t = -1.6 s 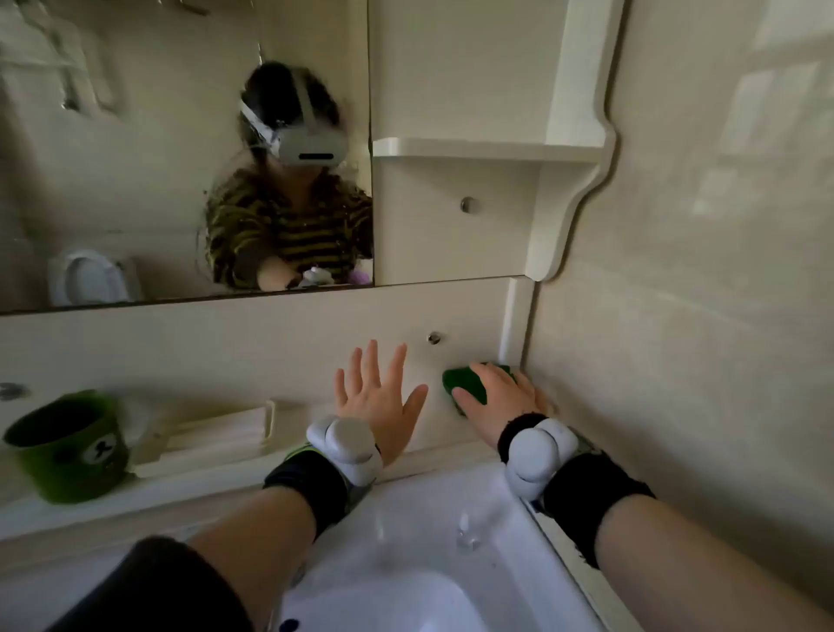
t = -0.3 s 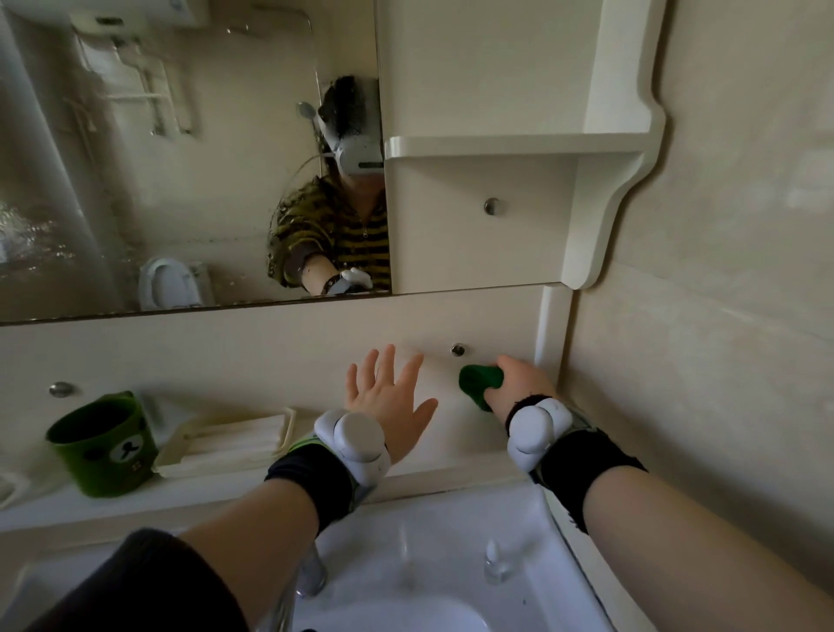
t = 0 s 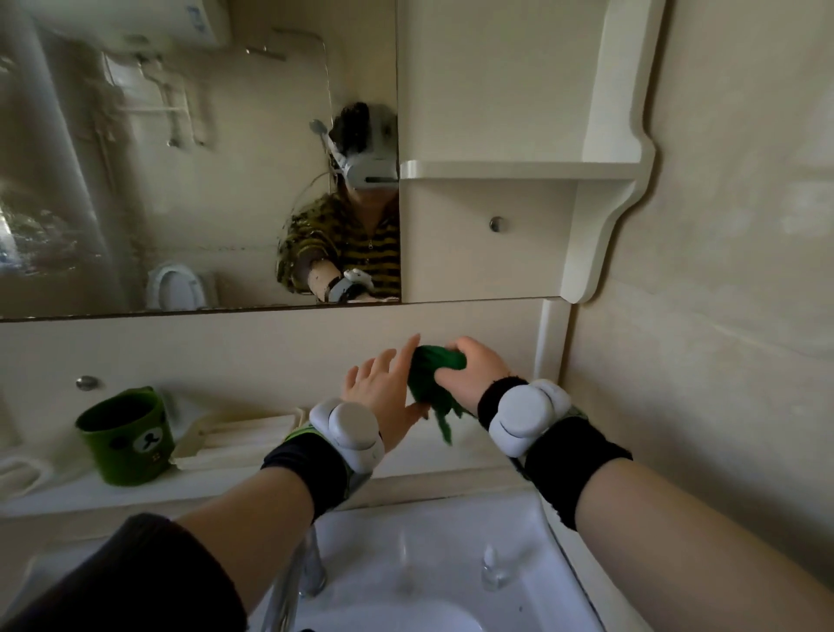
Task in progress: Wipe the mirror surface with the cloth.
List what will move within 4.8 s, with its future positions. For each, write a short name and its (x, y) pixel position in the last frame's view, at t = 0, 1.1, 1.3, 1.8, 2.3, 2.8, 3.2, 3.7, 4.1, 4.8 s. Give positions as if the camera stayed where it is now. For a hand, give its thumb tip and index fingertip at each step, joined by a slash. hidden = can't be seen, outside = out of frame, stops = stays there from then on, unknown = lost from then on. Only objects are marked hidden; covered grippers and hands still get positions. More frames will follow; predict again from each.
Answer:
green cloth: (437, 378) (288, 298) (233, 279) (20, 53) outside outside outside outside outside outside
left hand: (426, 392)/(414, 326) (266, 342)/(286, 330) (181, 320)/(205, 310) outside outside outside outside outside outside outside
right hand: (438, 369)/(439, 359) (255, 290)/(299, 294) (215, 277)/(236, 264) (14, 63)/(30, 38) outside outside outside outside outside outside

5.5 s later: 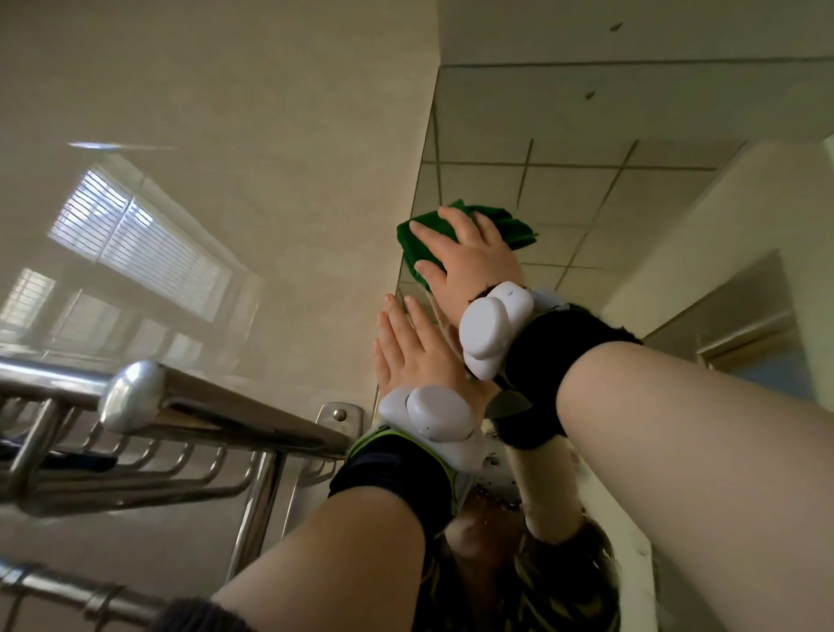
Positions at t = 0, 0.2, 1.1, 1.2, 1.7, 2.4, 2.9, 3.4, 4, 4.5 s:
green cloth: (459, 238) (449, 261) (499, 280) (499, 278) (572, 221) (573, 285) (638, 230) (653, 279) (669, 257) (706, 255)
left hand: (472, 335)/(401, 284) (461, 334)/(399, 284) (500, 354)/(400, 291) (509, 351)/(401, 291) (521, 353)/(402, 290) (577, 340)/(454, 256) (586, 351)/(469, 270) (628, 353)/(475, 270) (656, 371)/(480, 269) (639, 371)/(475, 283)
right hand: (419, 255)/(412, 216) (414, 286)/(399, 245) (459, 302)/(449, 256) (462, 304)/(450, 258) (529, 233)/(533, 192) (531, 307)/(526, 256) (592, 239)/(596, 199) (605, 299)/(604, 248) (619, 270)/(622, 224) (662, 263)/(669, 215)

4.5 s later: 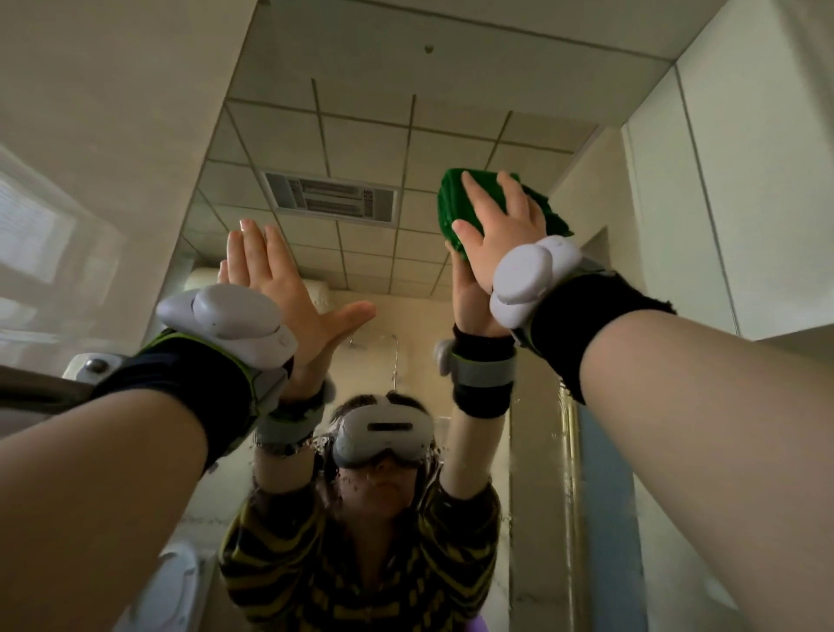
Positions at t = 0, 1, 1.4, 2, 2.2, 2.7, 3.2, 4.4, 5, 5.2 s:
green cloth: (495, 211) (546, 220) (563, 209) (553, 263) (565, 242) (599, 205) (603, 262) (638, 259) (663, 227) (664, 224)
left hand: (387, 307)/(277, 225) (508, 333)/(416, 238) (511, 333)/(418, 238) (534, 320)/(452, 231) (558, 318)/(466, 233) (557, 325)/(467, 237) (558, 323)/(466, 235) (554, 328)/(466, 239) stops
right hand: (459, 216)/(469, 171) (509, 229)/(519, 187) (524, 213)/(537, 174) (509, 279)/(521, 227) (524, 251)/(535, 203) (560, 206)/(574, 167) (562, 275)/(573, 225) (600, 270)/(615, 220) (631, 228)/(649, 183) (635, 224)/(654, 180)

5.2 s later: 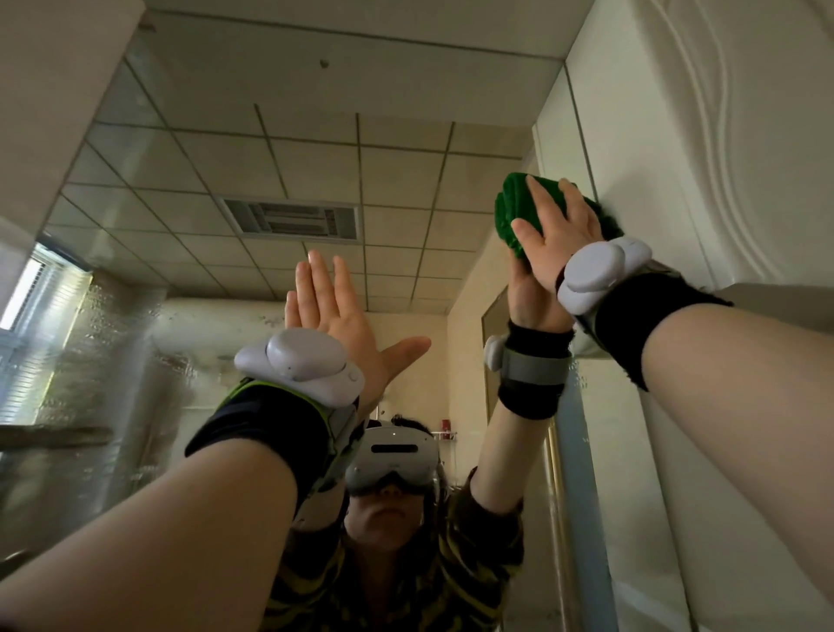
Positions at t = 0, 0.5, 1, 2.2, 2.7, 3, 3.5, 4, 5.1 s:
green cloth: (547, 215) (565, 235) (570, 277) (527, 267) (510, 284) (500, 248) (477, 252) (448, 287) (449, 240)
left hand: (429, 331)/(329, 242) (431, 332)/(332, 243) (428, 332)/(331, 245) (429, 329)/(332, 244) (429, 329)/(333, 243) (429, 329)/(331, 244) (432, 329)/(332, 243) (424, 327)/(332, 243) (403, 372)/(335, 248)
right hand: (518, 217)/(533, 173) (535, 240)/(555, 194) (534, 287)/(554, 240) (479, 280)/(494, 234) (462, 297)/(475, 247) (454, 258)/(469, 211) (433, 263)/(445, 215) (409, 300)/(408, 248) (411, 246)/(421, 200)

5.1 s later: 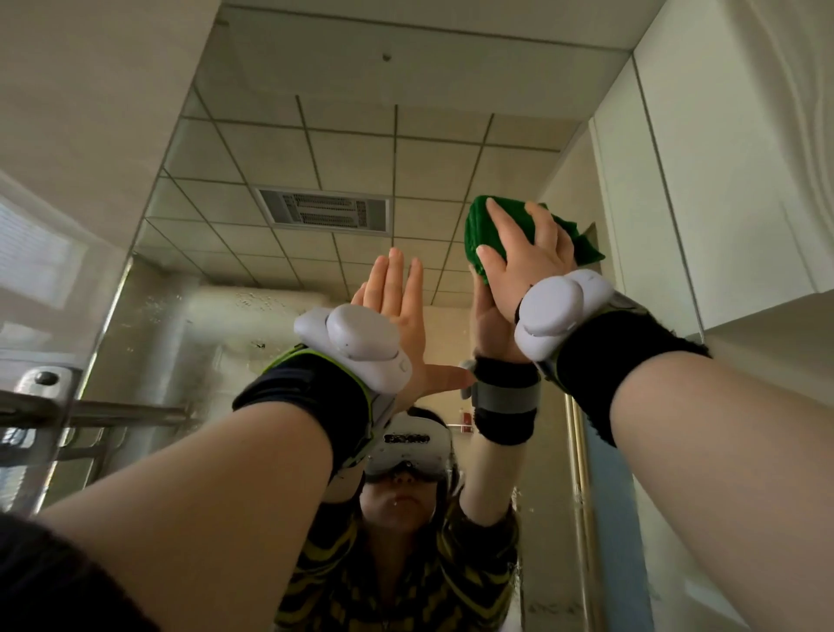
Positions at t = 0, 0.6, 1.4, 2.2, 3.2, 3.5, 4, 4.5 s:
green cloth: (524, 237) (478, 285) (474, 228) (401, 254) (353, 247) (356, 227) (330, 220) (288, 224)
left hand: (479, 365)/(415, 243) (400, 357)/(335, 231) (346, 344)/(279, 234) (346, 340)/(279, 233) (348, 342)/(279, 233) (282, 319)/(187, 215) (204, 316)/(136, 225) (247, 315)/(137, 231)
right hand: (487, 243)/(496, 197) (427, 305)/(433, 251) (427, 237)/(445, 190) (349, 276)/(359, 217) (301, 275)/(304, 217) (301, 253)/(310, 197) (277, 244)/(286, 187) (238, 252)/(239, 191)

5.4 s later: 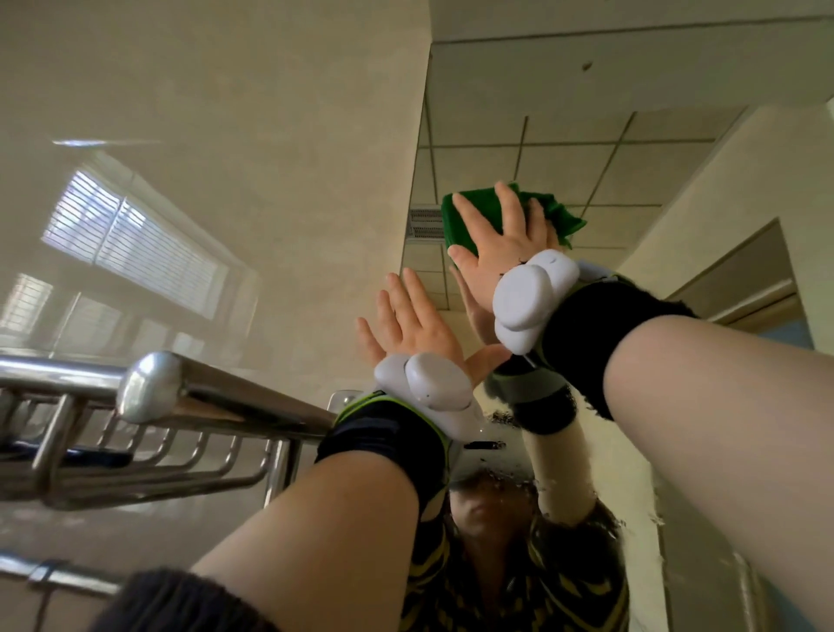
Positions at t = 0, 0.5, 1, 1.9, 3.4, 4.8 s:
green cloth: (506, 222) (464, 254) (478, 276) (545, 287) (659, 267) (779, 321)
left hand: (506, 344)/(400, 266) (446, 305)/(388, 261) (461, 308)/(386, 263) (526, 335)/(397, 273) (651, 402)/(536, 315) (650, 421)/(532, 327)
right hand: (450, 243)/(458, 193) (416, 289)/(408, 237) (441, 317)/(423, 262) (499, 325)/(493, 264) (596, 294)/(609, 232) (706, 353)/(723, 283)

